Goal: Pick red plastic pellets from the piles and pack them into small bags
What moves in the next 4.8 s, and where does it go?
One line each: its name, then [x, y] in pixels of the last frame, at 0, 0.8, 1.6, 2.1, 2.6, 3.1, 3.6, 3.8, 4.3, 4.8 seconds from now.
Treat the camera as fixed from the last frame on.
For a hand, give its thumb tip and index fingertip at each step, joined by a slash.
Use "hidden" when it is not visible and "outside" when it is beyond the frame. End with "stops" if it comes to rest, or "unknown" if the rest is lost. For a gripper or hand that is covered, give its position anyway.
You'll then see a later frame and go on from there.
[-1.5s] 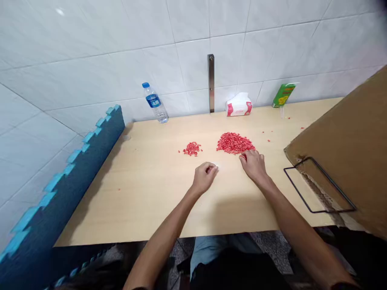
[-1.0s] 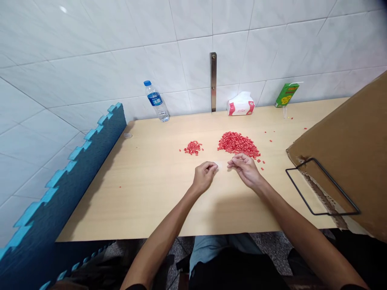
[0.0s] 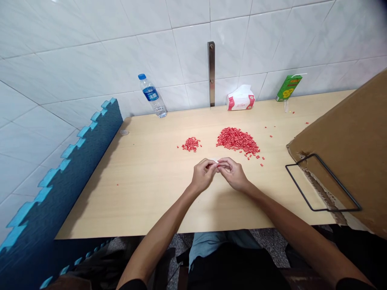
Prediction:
red plastic pellet: [218, 165] [217, 165] [218, 165] [218, 164] [218, 164] [218, 164] [215, 163] [215, 160] [215, 154] [215, 154]
left hand: [217, 165]/[218, 166] [217, 165]/[219, 165] [217, 165]/[219, 165] [217, 166]/[219, 165] [216, 166]/[218, 165] [216, 165]/[219, 166] [214, 162]/[216, 162] [198, 152]/[197, 147] [196, 158]/[198, 156] [201, 157]/[199, 151]
right hand: [217, 168]/[218, 163] [217, 169]/[217, 163] [217, 169]/[219, 165] [217, 169]/[219, 165] [218, 168]/[220, 166] [218, 168]/[220, 165] [217, 168]/[220, 158] [218, 167]/[222, 157] [240, 157]/[242, 153] [240, 153]/[241, 154]

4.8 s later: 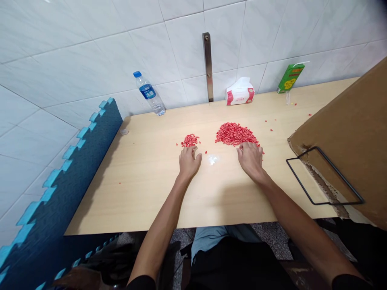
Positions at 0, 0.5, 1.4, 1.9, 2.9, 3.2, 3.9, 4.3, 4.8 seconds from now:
red plastic pellet: [206, 152] [206, 152] [206, 152] [206, 152] [206, 152] [227, 147] [214, 138] hidden hidden
left hand: [200, 154]/[198, 148] [196, 154]/[199, 154] [207, 172]/[206, 168] [206, 169]/[206, 170] [205, 147]/[206, 147] [212, 150]/[214, 152] [202, 142]/[203, 143] [195, 153]/[193, 145] [207, 170]/[198, 152]

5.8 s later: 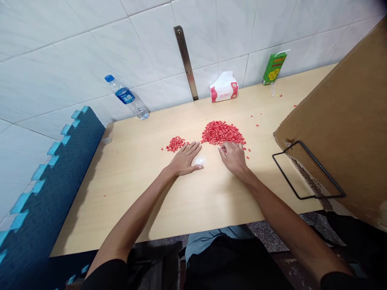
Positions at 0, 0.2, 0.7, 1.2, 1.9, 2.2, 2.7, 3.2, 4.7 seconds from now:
small clear plastic bag: [200, 160] [200, 160] [200, 160] [200, 160] [204, 165] [207, 164] [205, 164] [202, 165] [200, 163]
left hand: [203, 168]/[202, 147] [204, 170]/[205, 149] [199, 184]/[197, 151] [201, 174]/[196, 147] [215, 170]/[202, 149] [215, 166]/[202, 148] [214, 165]/[201, 147] [196, 158]/[200, 150] [202, 170]/[195, 154]
right hand: [220, 148]/[222, 150] [220, 149]/[222, 150] [221, 148]/[222, 151] [220, 149]/[222, 151] [220, 149]/[221, 151] [219, 149]/[221, 151] [220, 149]/[221, 151] [220, 149]/[221, 151] [220, 161]/[210, 153]

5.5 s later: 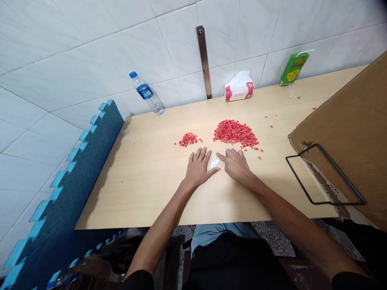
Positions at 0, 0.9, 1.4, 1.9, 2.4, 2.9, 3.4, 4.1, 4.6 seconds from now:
left hand: [218, 169]/[211, 151] [216, 161]/[216, 161] [215, 159]/[217, 160] [212, 157]/[216, 157] [213, 159]/[216, 156] [213, 158]/[213, 156] [215, 160]/[215, 157] [213, 159]/[214, 160] [214, 160]/[214, 163]
right hand: [226, 160]/[217, 154] [224, 157]/[218, 156] [223, 158]/[217, 157] [224, 156]/[219, 153] [224, 156]/[220, 152] [221, 157]/[219, 155] [217, 161]/[213, 161] [217, 159]/[218, 159] [216, 159]/[216, 159]

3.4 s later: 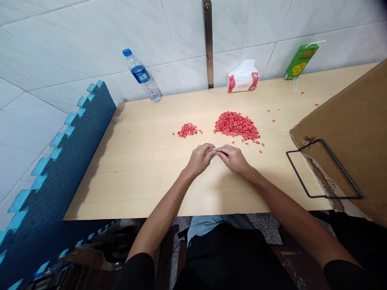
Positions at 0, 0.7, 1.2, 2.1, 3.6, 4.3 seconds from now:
left hand: [215, 152]/[215, 149] [214, 150]/[214, 152] [214, 152]/[214, 155] [215, 154]/[215, 157] [219, 155]/[219, 154] [220, 154]/[219, 154]
right hand: [217, 153]/[213, 153] [218, 151]/[219, 151] stops

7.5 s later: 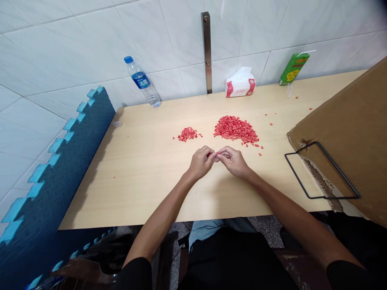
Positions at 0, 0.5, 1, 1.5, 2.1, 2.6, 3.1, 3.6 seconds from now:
red plastic pellet: [216, 155] [217, 154] [218, 154] [217, 154] [218, 154] [211, 150] [198, 141] [208, 145]
left hand: [216, 154]/[216, 157] [216, 155]/[217, 155] [217, 155]/[216, 156] [218, 154]/[216, 157] [217, 155]/[216, 158] [210, 151]/[210, 150] [198, 142]/[200, 142] [211, 155]/[213, 156]
right hand: [217, 156]/[218, 155] [218, 156]/[218, 155] [219, 155]/[218, 155] [219, 156]/[218, 155] [219, 156]/[219, 155] [219, 152]/[220, 146] [242, 144]/[243, 144] [236, 139]/[234, 140]

